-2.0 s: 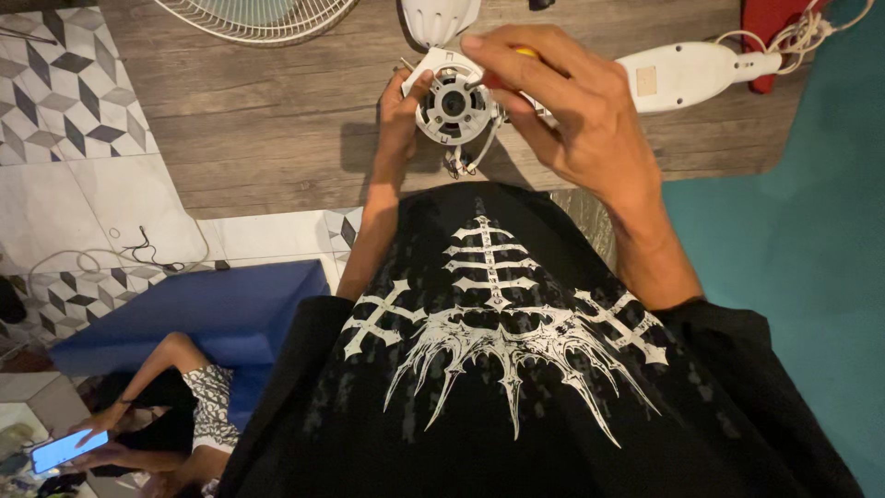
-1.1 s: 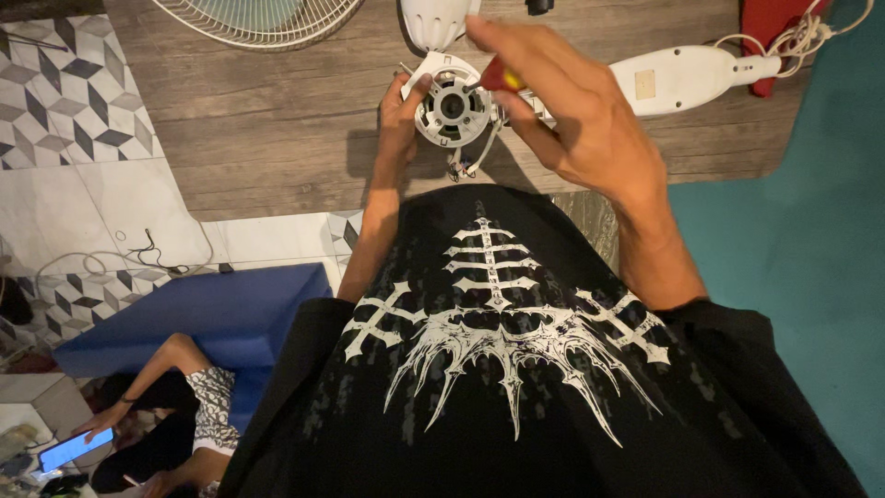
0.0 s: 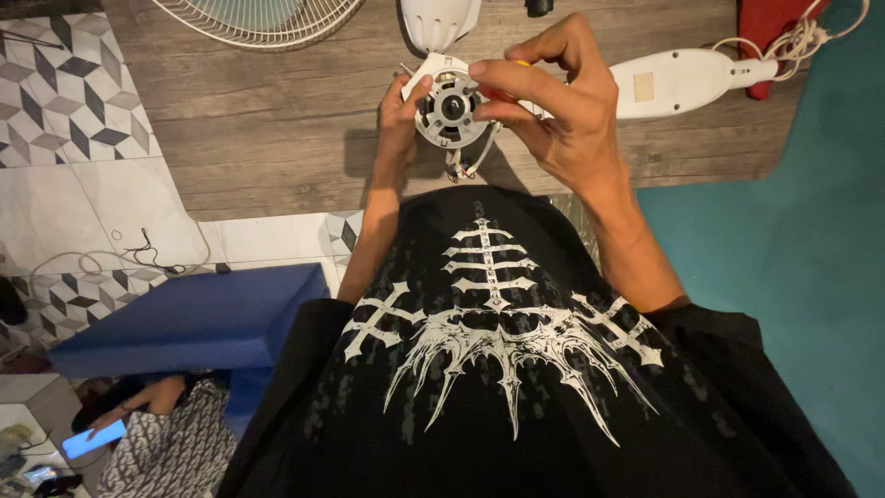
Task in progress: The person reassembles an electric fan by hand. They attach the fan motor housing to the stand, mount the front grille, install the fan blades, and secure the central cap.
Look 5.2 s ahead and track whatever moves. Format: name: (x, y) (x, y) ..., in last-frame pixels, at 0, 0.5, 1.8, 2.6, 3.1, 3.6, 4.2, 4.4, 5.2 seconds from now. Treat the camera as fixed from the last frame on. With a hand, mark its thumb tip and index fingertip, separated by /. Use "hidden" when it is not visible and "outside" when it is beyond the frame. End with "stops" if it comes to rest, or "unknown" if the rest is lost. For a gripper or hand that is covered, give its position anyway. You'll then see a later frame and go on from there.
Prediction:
red and yellow screwdriver: (498, 90) (481, 84) (531, 106) (522, 106) (506, 113) (500, 120) (501, 105) stops
right hand: (474, 112)/(478, 64) (469, 106)/(463, 77) (547, 111)/(574, 72) (536, 111)/(556, 72) (495, 132)/(518, 83) (488, 131)/(492, 94) (490, 129)/(487, 79) (505, 130)/(497, 88) (511, 136)/(511, 70)

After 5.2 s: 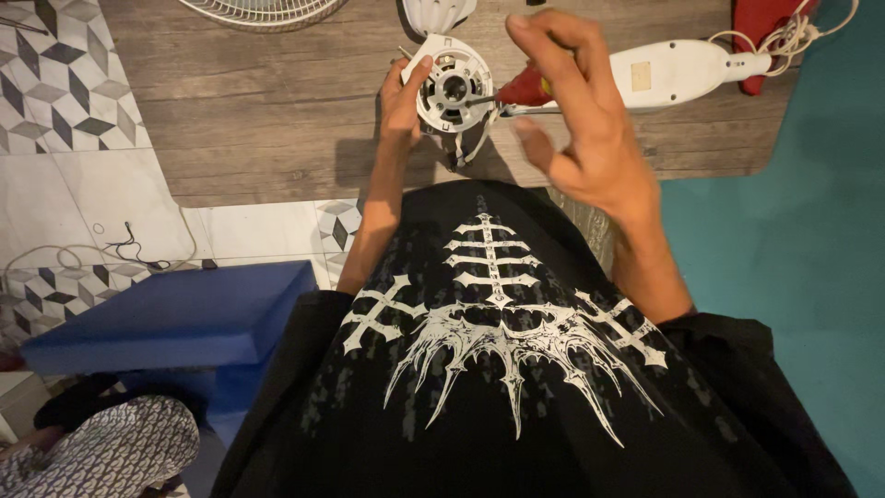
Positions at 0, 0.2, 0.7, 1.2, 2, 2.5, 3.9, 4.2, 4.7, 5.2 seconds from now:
red and yellow screwdriver: (520, 91) (515, 101) (510, 110) (511, 99) (529, 88) (534, 81) (557, 65) (571, 67) (580, 73) (602, 72)
white fan motor housing: (454, 87) (451, 91) (454, 90) (454, 87) (458, 86) (454, 77) (462, 76) (465, 76) (472, 71) (476, 65)
left hand: (425, 64)/(426, 60) (424, 65)/(425, 60) (426, 64)/(431, 60) (427, 61)/(428, 59) (432, 57)/(432, 55) (424, 53)/(426, 53) (433, 52)/(429, 55) (436, 52)/(434, 56) (449, 43)/(445, 47) (454, 52)/(436, 31)
right hand: (524, 120)/(531, 50) (516, 120)/(520, 71) (525, 137)/(511, 83) (527, 121)/(518, 66) (499, 115)/(520, 59) (511, 94)/(526, 33) (574, 44)/(592, 29) (566, 78)/(594, 24) (564, 69)/(598, 55) (605, 72)/(630, 54)

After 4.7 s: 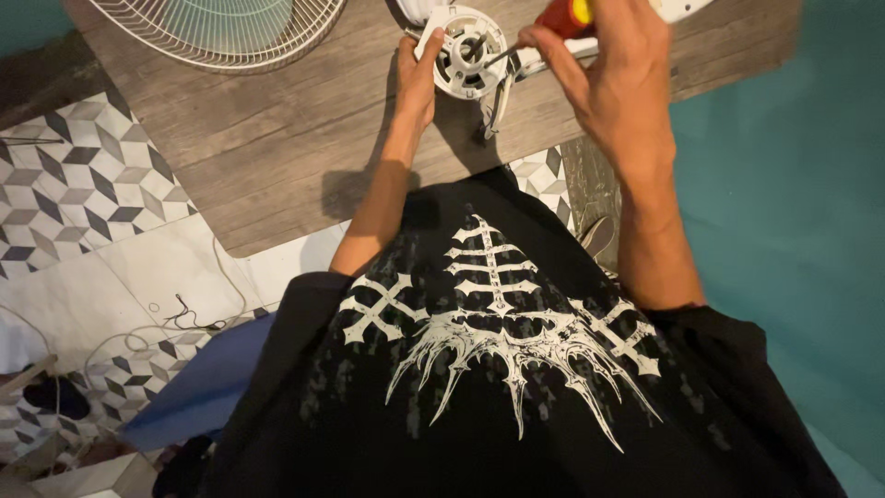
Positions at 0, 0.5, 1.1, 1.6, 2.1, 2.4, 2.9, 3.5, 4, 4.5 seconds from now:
red and yellow screwdriver: (545, 26) (569, 18) (578, 26) (582, 31) (575, 39) (586, 43) (584, 53) (585, 38) (593, 35) (572, 48)
white fan motor housing: (466, 53) (467, 46) (463, 60) (467, 67) (454, 85) (467, 78) (466, 52) (472, 47) stops
left hand: (436, 32)/(434, 37) (441, 39)/(420, 24) (409, 36)/(418, 33) (417, 36)/(423, 38) (403, 35)/(413, 43) (432, 3)/(447, 24) outside/(439, 3) outside/(439, 4) outside/(439, 2) outside
right hand: (529, 26)/(558, 1) (572, 17)/outside (607, 13)/outside (611, 17)/outside (605, 24)/outside (627, 24)/(655, 3) (609, 80)/(644, 11) (608, 41)/outside (621, 32)/outside (532, 54)/(559, 12)

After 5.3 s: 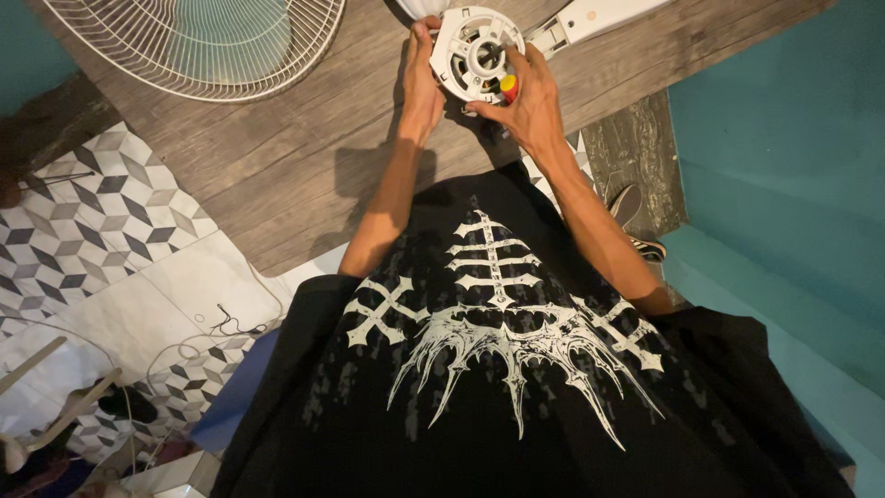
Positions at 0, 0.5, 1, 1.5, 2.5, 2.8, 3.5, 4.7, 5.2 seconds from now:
red and yellow screwdriver: (509, 89) (595, 69) (618, 63) (612, 62) (613, 64) (613, 65) (624, 51) (571, 70) (581, 57)
left hand: (415, 27)/(442, 22) (416, 29)/(444, 34) stops
right hand: (470, 108)/(509, 46) (562, 43)/(576, 44) outside/(689, 31) outside/(687, 15) (713, 2)/(688, 26) (715, 7)/(687, 30) (718, 4)/outside (585, 69)/(615, 39) (596, 61)/(636, 20)

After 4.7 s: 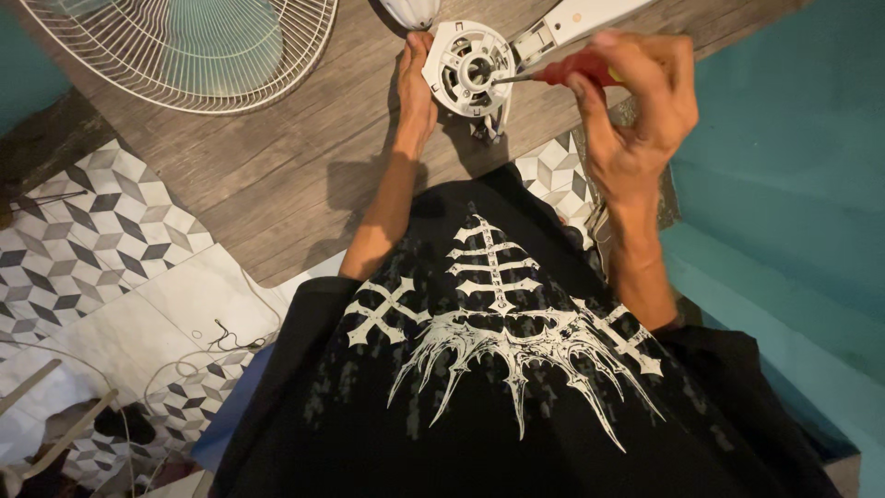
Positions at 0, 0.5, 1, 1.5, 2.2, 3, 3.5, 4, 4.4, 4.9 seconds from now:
red and yellow screwdriver: (560, 72) (569, 59) (570, 60) (568, 62) (577, 59) (581, 68) (581, 78) (581, 69) (576, 70) (589, 71)
right hand: (574, 71)/(601, 40) (584, 62)/(621, 21) (584, 48)/(611, 1) (580, 44)/(599, 5) (584, 72)/(616, 16) (581, 70)/(621, 21) (578, 81)/(613, 28) (567, 71)/outside (584, 80)/(615, 15) (619, 86)/(640, 17)

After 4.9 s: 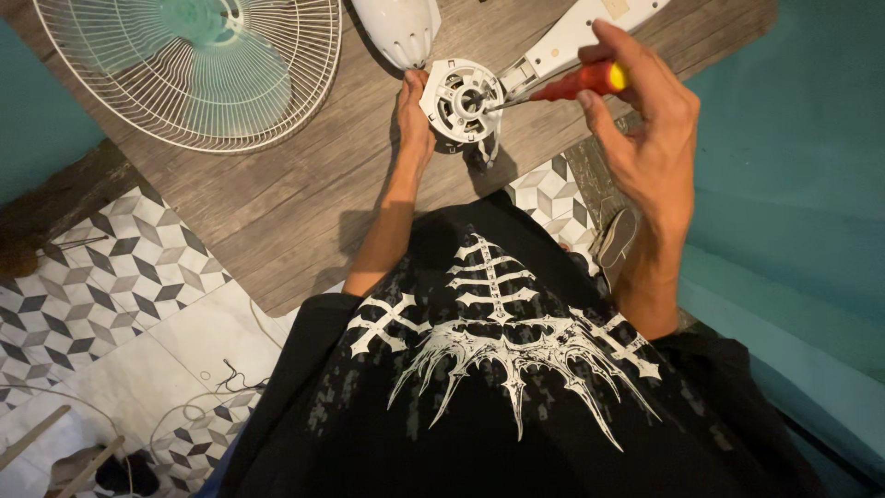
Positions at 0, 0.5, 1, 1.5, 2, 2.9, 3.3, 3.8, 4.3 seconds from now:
red and yellow screwdriver: (561, 87) (559, 92) (552, 96) (548, 88) (556, 89) (538, 94) (548, 87) (552, 101) (560, 114)
right hand: (591, 99)/(602, 38) (591, 98)/(597, 32) (569, 110)/(579, 42) (560, 110)/(575, 55) (544, 97)/(582, 48) (534, 96)/(546, 49) (551, 75)/(580, 37) (561, 104)/(576, 62) (582, 121)/(609, 76)

